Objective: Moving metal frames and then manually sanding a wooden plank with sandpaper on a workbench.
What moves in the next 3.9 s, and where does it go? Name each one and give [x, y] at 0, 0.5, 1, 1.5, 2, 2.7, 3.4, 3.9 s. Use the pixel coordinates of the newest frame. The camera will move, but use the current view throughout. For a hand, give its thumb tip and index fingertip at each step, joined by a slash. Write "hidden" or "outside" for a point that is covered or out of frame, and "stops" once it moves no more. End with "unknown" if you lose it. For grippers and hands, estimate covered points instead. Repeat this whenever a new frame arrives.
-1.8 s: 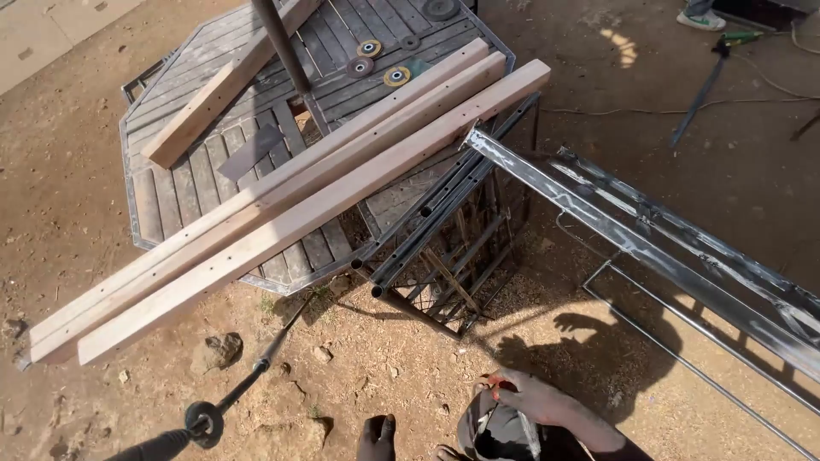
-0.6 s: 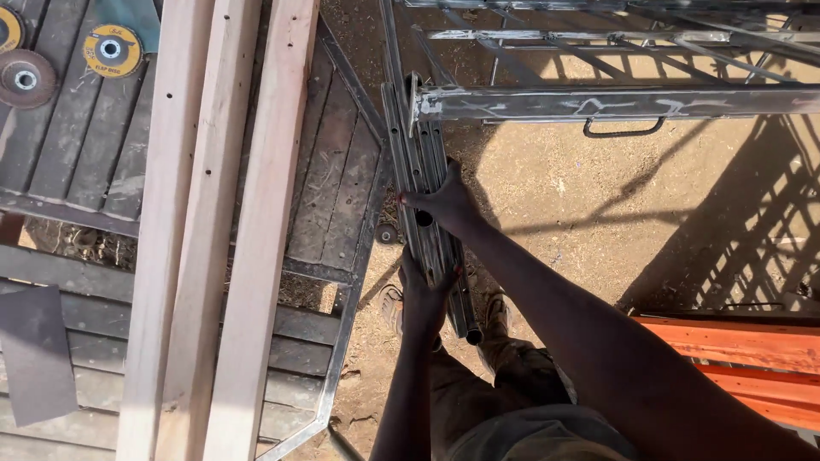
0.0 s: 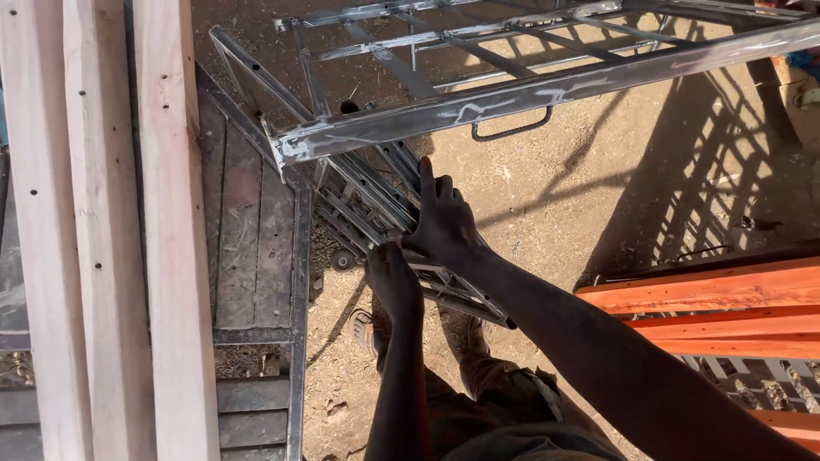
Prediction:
bundle of welded metal frames: [378, 211] [391, 226] [495, 272] [579, 287] [583, 245] [561, 203] [512, 234] [489, 246]
left hand: [394, 245]/[398, 249] [408, 212]/[403, 215] [546, 239]/[540, 233] [642, 267]/[635, 263] [726, 191]/[665, 219] [602, 224]/[626, 226] [512, 293]/[525, 291] [482, 324]/[481, 334]
right hand: [392, 236]/[429, 160] [433, 291]/[441, 201] [533, 300]/[532, 257] [711, 296]/[693, 256] [709, 282]/[723, 217] [618, 260]/[630, 231] [553, 308]/[571, 278] [517, 317]/[526, 299]

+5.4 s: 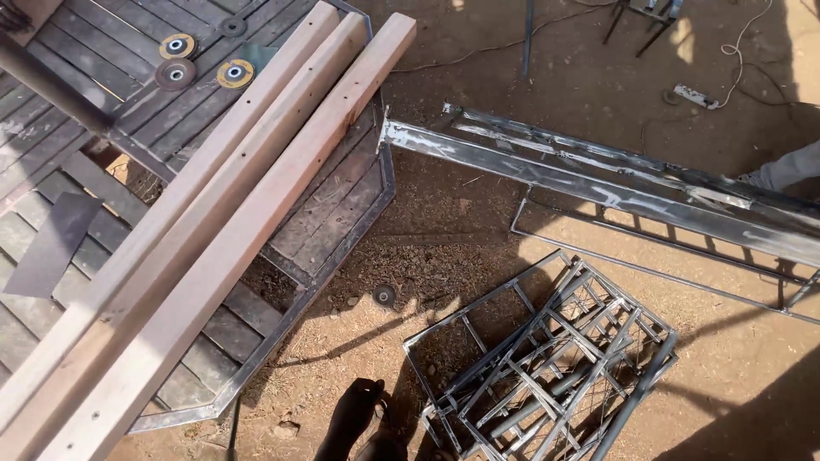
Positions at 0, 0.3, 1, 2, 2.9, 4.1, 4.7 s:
teal sandpaper: [259, 59] [259, 59] [259, 59] [265, 68] [190, 169] hidden [248, 195]
pale wooden plank with drilled holes: [237, 237] [237, 237] [237, 237] [237, 237] [237, 237] [237, 237] [215, 247]
pale wooden plank with drilled holes: [192, 230] [192, 230] [197, 185] [233, 179] [191, 229] [123, 214] [121, 221]
pale wooden plank with drilled holes: [160, 220] [160, 220] [164, 181] [223, 207] [184, 232] [82, 227] [82, 227]
left hand: [370, 379]/[368, 391] [223, 313]/[230, 312] [75, 228]/[11, 240] [160, 188]/[155, 196] [165, 203]/[117, 200] [105, 259]/[46, 265] [240, 287]/[198, 254]

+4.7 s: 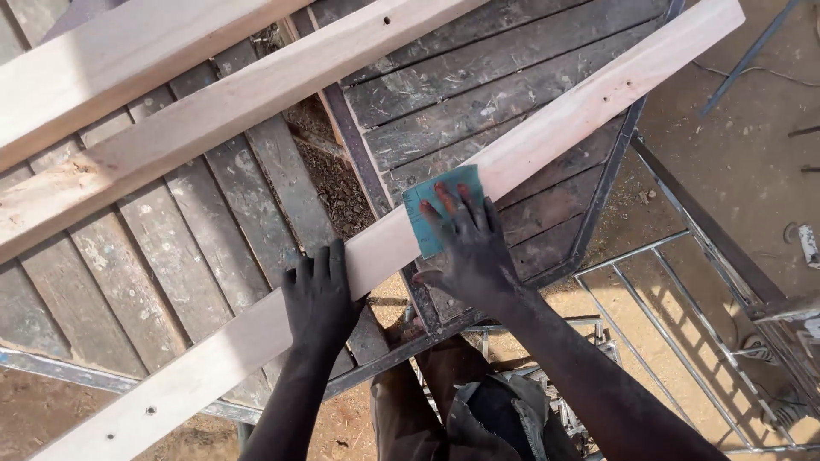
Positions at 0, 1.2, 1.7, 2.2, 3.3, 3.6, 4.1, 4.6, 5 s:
teal sandpaper: [443, 207] [384, 170] [403, 202] [398, 216] [568, 111] [372, 202] [438, 179] [497, 158] [569, 117]
pale wooden plank with drilled holes: [372, 256] [322, 255] [315, 254] [320, 244] [324, 245] [307, 259] [311, 257] [331, 219] [378, 204]
left hand: [365, 302]/[336, 240] [268, 211]/[267, 219] [271, 212]/[262, 226] [262, 221]/[257, 239] [272, 215]/[263, 230] [265, 220]/[263, 233] [264, 222]/[262, 235] [284, 195]/[276, 203] [439, 129]/[411, 141]
right hand: [409, 282]/[420, 202] [327, 235]/[315, 205] [334, 247]/[332, 217] [371, 259]/[351, 245] [551, 120]/[550, 112] [361, 249]/[337, 240] [415, 235]/[401, 218] [439, 208]/[434, 188] [487, 160]/[497, 131]

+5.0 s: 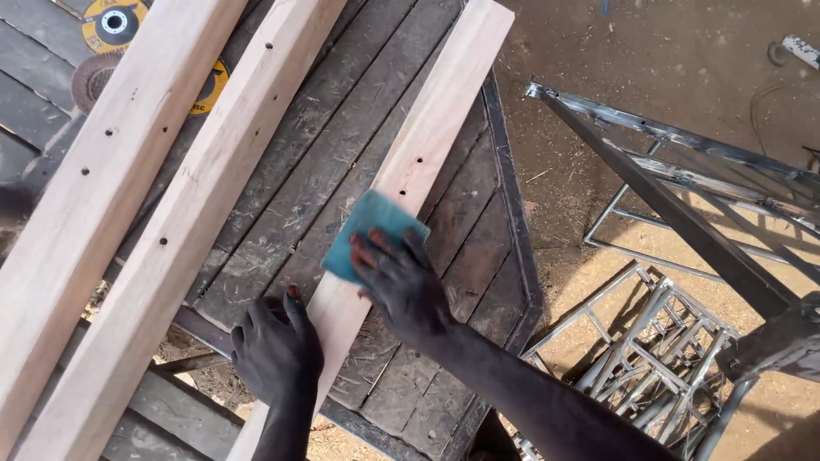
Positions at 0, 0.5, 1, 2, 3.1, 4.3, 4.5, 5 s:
teal sandpaper: [375, 239] [350, 286] [411, 130] [319, 270] [284, 382] [308, 338] [356, 198] [381, 108]
pale wooden plank with drilled holes: [314, 352] [313, 358] [315, 326] outside outside [281, 437] [296, 407] [294, 420]
left hand: [290, 291]/[279, 309] [286, 296]/[275, 312] [362, 322]/[300, 266] [249, 454]/[243, 457] outside/[239, 460] [245, 447]/[249, 438] [256, 450]/[261, 440] unknown
right hand: [358, 287]/[348, 255] [341, 336]/[322, 315] [389, 162]/[386, 134] [328, 298]/[287, 290] [298, 411]/[246, 427] [314, 381]/[277, 364] [358, 232]/[334, 215] [389, 143]/[371, 125]

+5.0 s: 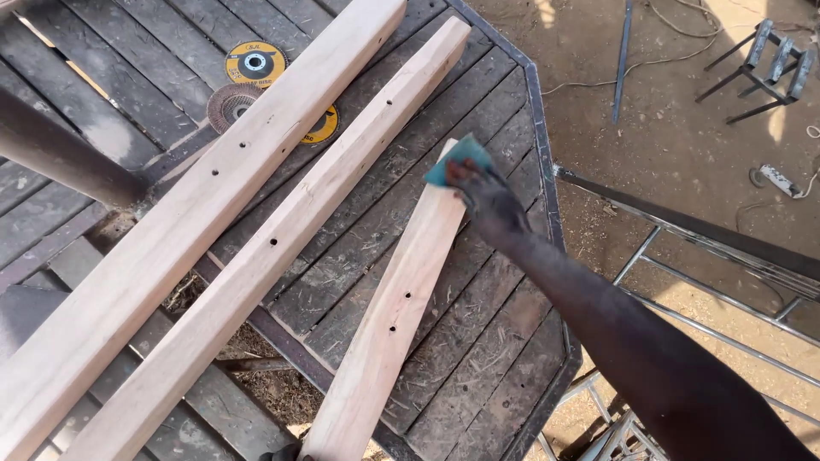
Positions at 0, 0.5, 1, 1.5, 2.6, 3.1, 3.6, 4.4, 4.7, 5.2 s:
teal sandpaper: [459, 163] [460, 147] [428, 228] [454, 219] [528, 108] [510, 136] [501, 192] [531, 88] [500, 176] [514, 168]
pale wooden plank with drilled holes: [340, 435] [336, 449] [324, 457] [330, 460] [438, 285] [458, 277] [455, 296] [453, 294] [453, 305] [453, 310]
right hand: [460, 191]/[447, 175] [445, 161]/[440, 144] [419, 257]/[411, 229] [443, 232]/[438, 213] [512, 138]/[503, 109] [515, 150]/[502, 135] [505, 217]/[487, 199] [532, 119]/[507, 104] [516, 207]/[495, 199] [531, 197]/[507, 187]

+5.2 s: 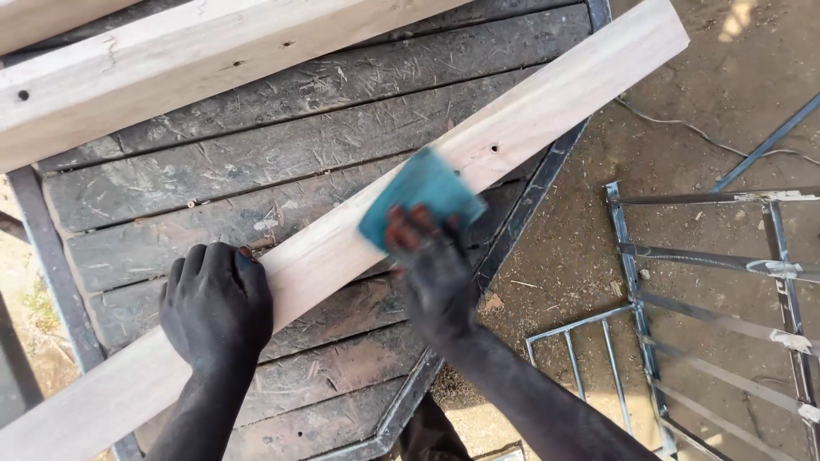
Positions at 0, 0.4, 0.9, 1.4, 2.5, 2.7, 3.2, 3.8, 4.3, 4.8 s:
teal sandpaper: [420, 202] [470, 151] [430, 161] [578, 78] [350, 209] [250, 287] [239, 373] [377, 253] [241, 382] [268, 381]
pale wooden plank with drilled holes: [231, 320] [226, 312] [168, 358] [234, 346] [252, 337] [243, 351] [234, 357] [231, 351] [197, 376] [154, 414]
left hand: [231, 253]/[231, 268] [230, 250]/[226, 264] [178, 403]/[103, 340] [307, 347]/[231, 308] [43, 440]/[34, 458] [42, 445]/[35, 459] [33, 454]/outside [30, 457]/outside [20, 459]/outside [11, 454]/outside
right hand: [410, 256]/[395, 220] [433, 208]/[427, 181] [430, 225]/[409, 163] [551, 113]/[553, 78] [328, 250]/[323, 216] [271, 305]/[235, 277] [267, 394]/[226, 381] [373, 301]/[366, 268] [222, 428]/[184, 400] [227, 414]/[231, 355]

